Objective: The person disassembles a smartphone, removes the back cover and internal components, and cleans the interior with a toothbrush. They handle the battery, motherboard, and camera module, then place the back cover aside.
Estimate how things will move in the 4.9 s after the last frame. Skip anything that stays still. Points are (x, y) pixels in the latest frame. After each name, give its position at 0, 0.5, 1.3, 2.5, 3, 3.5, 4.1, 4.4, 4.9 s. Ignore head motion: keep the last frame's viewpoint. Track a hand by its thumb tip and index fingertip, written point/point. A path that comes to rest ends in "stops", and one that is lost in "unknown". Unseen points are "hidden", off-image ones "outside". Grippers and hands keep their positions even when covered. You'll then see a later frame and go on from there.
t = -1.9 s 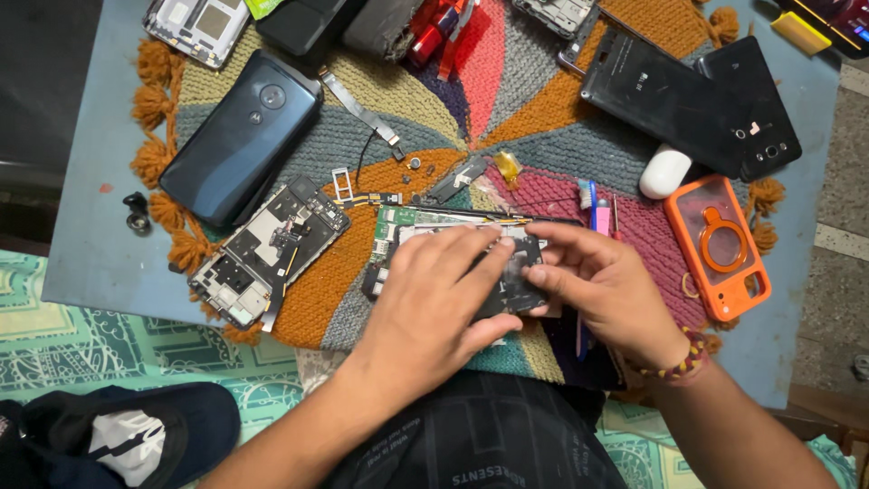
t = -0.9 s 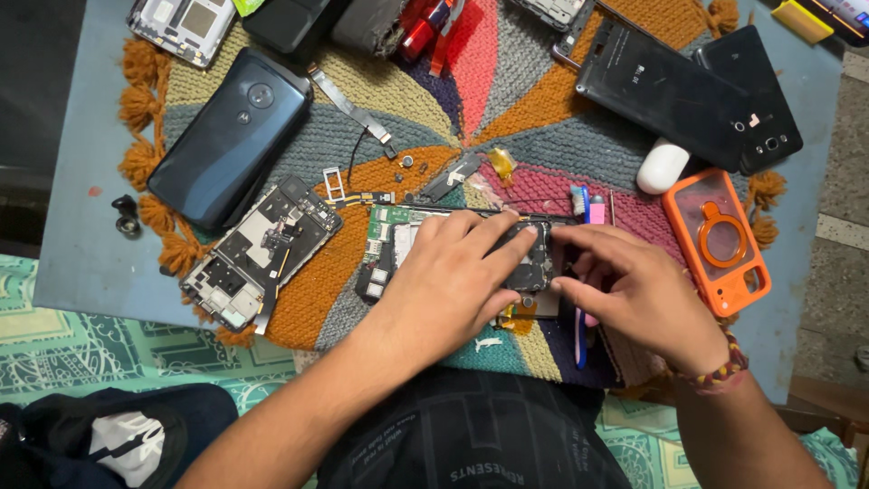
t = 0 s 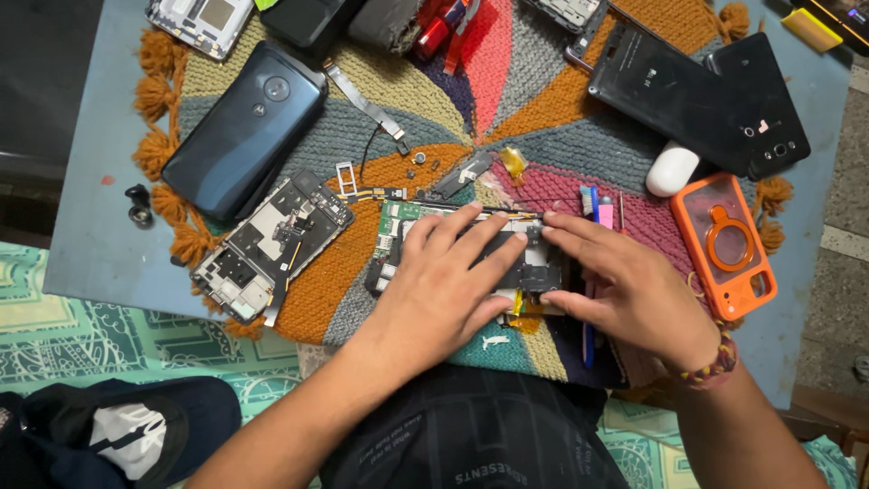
phone body with white inner plate: (475, 258) (475, 256) (470, 254) (444, 250) (443, 232) (463, 240) (458, 261) stops
black inner cover with square pad: (523, 258) (529, 253) (527, 254) (507, 212) (578, 158) (589, 157) (501, 259) (496, 257) (493, 254)
left hand: (507, 305)/(520, 238) (518, 298)/(527, 234) (521, 298)/(527, 213) (439, 294)/(419, 185) (411, 240)/(452, 248) (433, 255)/(465, 266) (448, 304)/(451, 213) (456, 309)/(450, 212) (290, 155)/(216, 71)
right hand: (549, 303)/(544, 229) (548, 296)/(541, 233) (547, 293)/(541, 209) (549, 258)/(571, 158) (617, 218)/(642, 142) (628, 215)/(647, 148) (540, 296)/(532, 219) stops

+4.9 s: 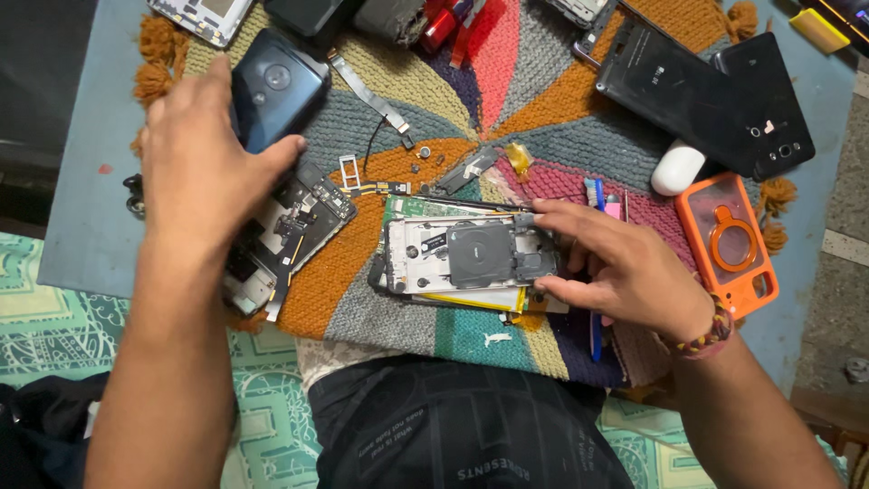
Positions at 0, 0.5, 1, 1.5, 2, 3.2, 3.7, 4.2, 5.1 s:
black inner cover with square pad: (498, 253) (499, 252) (500, 251) (491, 252) (492, 250) (548, 218) (591, 145) stops
dark blue Motorola phone: (255, 109) (210, 119) (197, 127) stops
black tablet back cover: (680, 92) (680, 92) (680, 92) (680, 92) (680, 92) (680, 92) (676, 91) (750, 80) (754, 111)
purple phone frame with camera lenses: (596, 34) (596, 34) (596, 34) (596, 34) (596, 34) (596, 34) (596, 34) (596, 34) (629, 73)
left hand: (293, 148)/(218, 60) (257, 160)/(174, 82) (327, 259)/(287, 182) (433, 290)/(422, 216) (471, 300)/(476, 234) (473, 279)/(474, 214) (460, 295)/(448, 211) (455, 291)/(447, 210) (419, 311)/(401, 214)
right hand: (546, 289)/(538, 224) (547, 287)/(538, 223) (548, 286)/(545, 219) (537, 294)/(531, 232) (532, 289)/(528, 235) (583, 224)/(571, 196) (676, 151)/(705, 85) (783, 116)/(780, 75) (642, 115)/(647, 102)

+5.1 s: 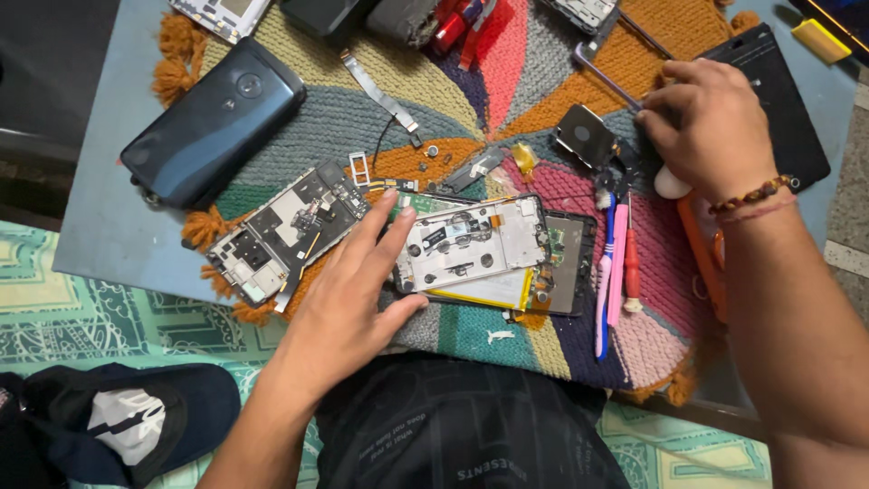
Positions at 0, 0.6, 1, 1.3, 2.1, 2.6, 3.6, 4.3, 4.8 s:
phone body with white inner plate: (471, 243) (477, 246) (467, 254) (458, 255) (479, 250) (481, 251) (481, 248) (473, 234) (461, 235)
purple phone frame with camera lenses: (638, 73) (603, 170) (474, 252) (457, 256) (490, 247) (494, 248) (496, 245) (461, 281) (450, 281)
left hand: (424, 308)/(408, 210) (424, 309)/(408, 202) (423, 315)/(395, 197) (426, 318)/(398, 201) (451, 315)/(444, 207) (441, 311)/(431, 212) (456, 314)/(436, 199) (435, 328)/(464, 250) (434, 331)/(456, 254)
right hand: (649, 117)/(655, 104) (637, 216)/(647, 194) (526, 297)/(518, 273) (492, 304)/(487, 265) (543, 282)/(546, 177) (541, 286)/(542, 194) (544, 287)/(548, 197) (546, 335)/(530, 209) (510, 288)/(496, 200)

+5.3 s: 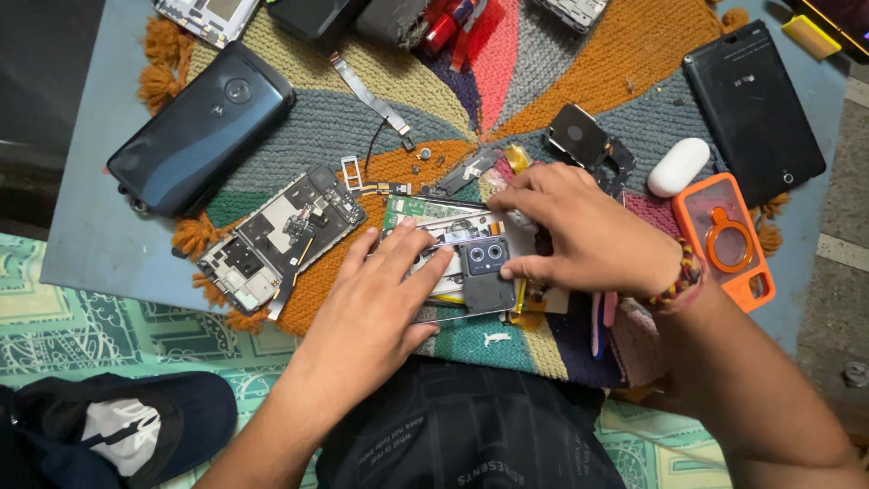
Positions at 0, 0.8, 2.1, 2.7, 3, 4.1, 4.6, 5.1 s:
phone body with white inner plate: (456, 236) (454, 238) (464, 242) (483, 252) (482, 254) (475, 258) (488, 252) (485, 253)
purple phone frame with camera lenses: (445, 283) (443, 283) (457, 276) (488, 248) (487, 250) (479, 258) (492, 252) (489, 253)
left hand: (432, 334)/(446, 253) (431, 334)/(446, 255) (443, 332)/(459, 248) (486, 307)/(499, 222) (483, 315)/(489, 227) (426, 310)/(412, 220) (419, 287)/(400, 207) (409, 281)/(394, 214)
right hand: (505, 278)/(493, 205) (517, 225)/(496, 209) (547, 217)/(541, 184) (574, 237)/(566, 201) (543, 290)/(543, 205) (536, 289)/(536, 214) (556, 300)/(563, 216) (576, 265)/(576, 194)

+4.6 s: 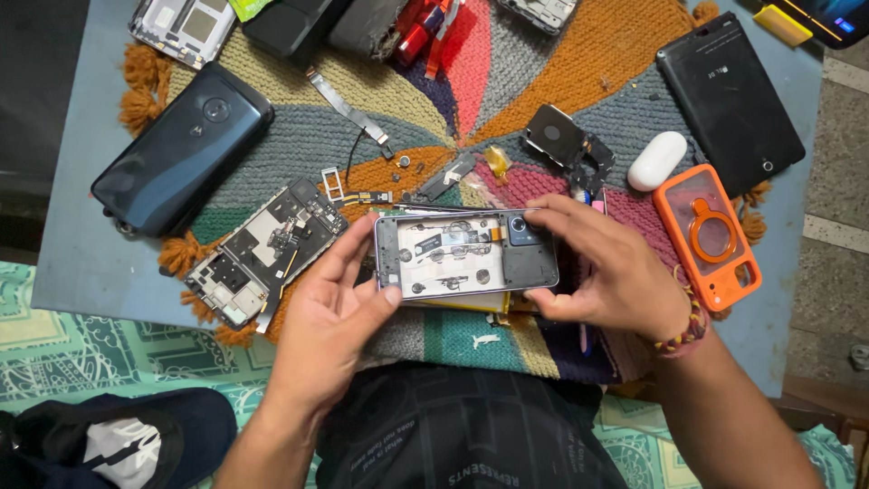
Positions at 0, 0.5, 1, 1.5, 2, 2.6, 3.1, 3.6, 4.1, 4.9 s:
phone body with white inner plate: (462, 255) (460, 255) (462, 268) (474, 298) (465, 268) (476, 253) (468, 299) (480, 298) (469, 304) (459, 286)
purple phone frame with camera lenses: (466, 255) (464, 256) (467, 268) (480, 295) (469, 267) (480, 252) (472, 295) (483, 299) (472, 305) (463, 285)
left hand: (394, 293)/(373, 215) (385, 288)/(368, 222) (384, 284)/(395, 248) (406, 309)/(413, 271) (385, 285)/(391, 251) (408, 290)/(434, 284) (413, 302)/(428, 280) (436, 326)/(446, 299) (434, 330)/(435, 308) (407, 296)/(413, 260)
right hand: (533, 299)/(533, 215) (548, 263)/(546, 193) (554, 260)/(557, 195) (542, 275)/(530, 265) (539, 277)/(524, 267) (522, 284)/(508, 264) (522, 302)/(520, 254) (517, 308)/(514, 286) (508, 315)/(508, 291) (538, 281)/(518, 263)

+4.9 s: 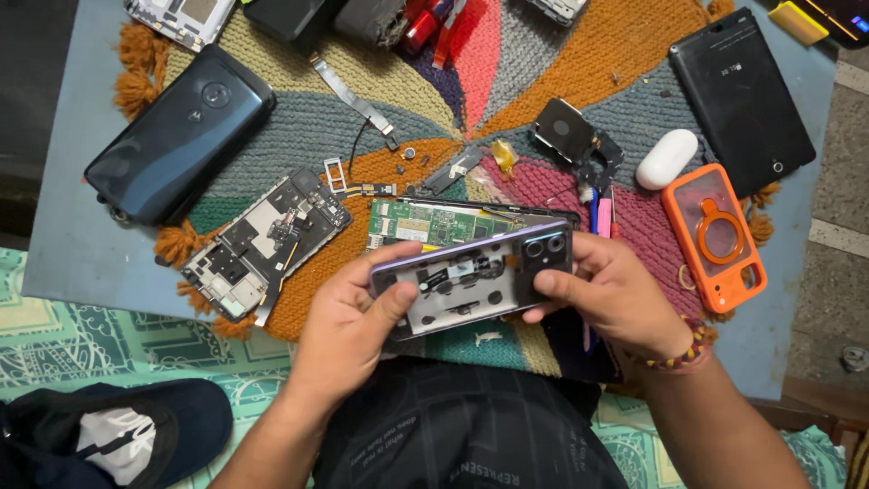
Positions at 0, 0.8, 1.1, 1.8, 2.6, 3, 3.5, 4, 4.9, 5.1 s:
phone body with white inner plate: (468, 283) (468, 264) (452, 274) (179, 131) (166, 133) stops
purple phone frame with camera lenses: (472, 281) (472, 262) (457, 272) (182, 125) (168, 128) stops
black and silver phone chassis: (557, 9) (557, 9) (557, 9) (557, 9) (633, 28) (546, 193) (474, 259) (457, 265) (480, 259) (515, 227)
phone chassis with flex cables: (266, 243) (266, 243) (266, 243) (266, 243) (266, 243) (266, 243) (266, 243) (266, 243) (282, 233) (296, 269)
left hand: (412, 290)/(419, 253) (461, 333)/(414, 230) (447, 327)/(441, 240) (219, 184)/(133, 119) (245, 189)/(183, 133) (340, 230)/(306, 165) (421, 296)/(412, 230) (426, 313)/(426, 234) (320, 260)/(271, 179) (317, 253)/(260, 167)
right hand: (545, 278)/(524, 259) (520, 286)/(519, 246) (510, 297)/(498, 248) (629, 69)/(617, 68) (668, 60)/(661, 46) (620, 178)/(591, 165) (535, 239)/(523, 215) (500, 319)/(488, 237) (526, 300)/(510, 235) (560, 277)/(556, 207)

